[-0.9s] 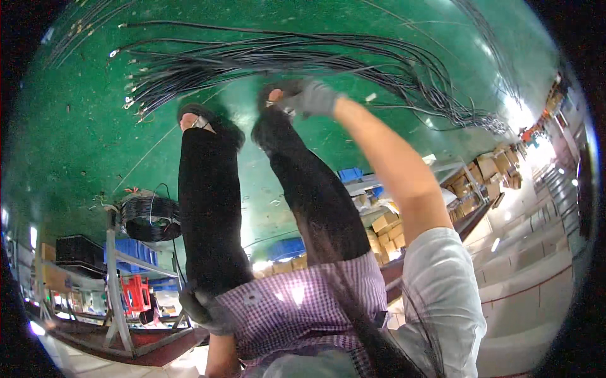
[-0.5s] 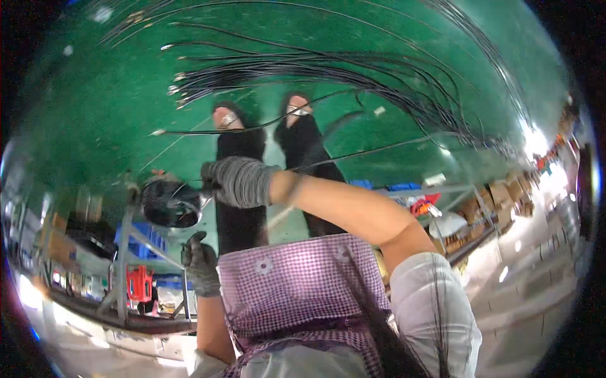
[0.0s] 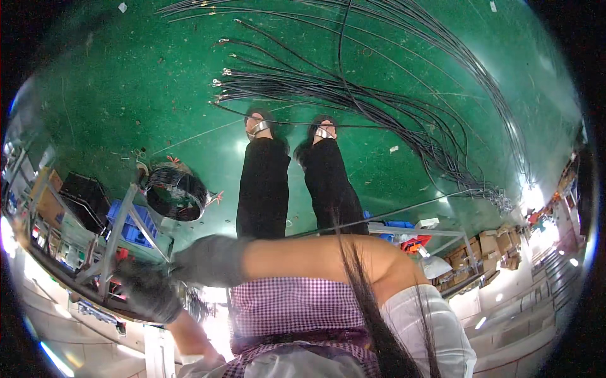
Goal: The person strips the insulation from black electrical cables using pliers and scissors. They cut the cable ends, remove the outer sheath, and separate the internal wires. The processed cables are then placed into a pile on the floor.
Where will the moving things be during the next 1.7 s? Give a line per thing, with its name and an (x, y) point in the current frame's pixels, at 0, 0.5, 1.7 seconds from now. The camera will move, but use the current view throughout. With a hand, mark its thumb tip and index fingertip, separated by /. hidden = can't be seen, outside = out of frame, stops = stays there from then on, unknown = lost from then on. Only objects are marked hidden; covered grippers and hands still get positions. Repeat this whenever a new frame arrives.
black electrical cable: (317, 231) (278, 215) (252, 156)
left hand: (130, 271)/(118, 258) (194, 268)/(186, 262) (259, 213)/(264, 211)
right hand: (190, 279)/(184, 271) (287, 62)/(295, 61) (293, 92)/(286, 85)

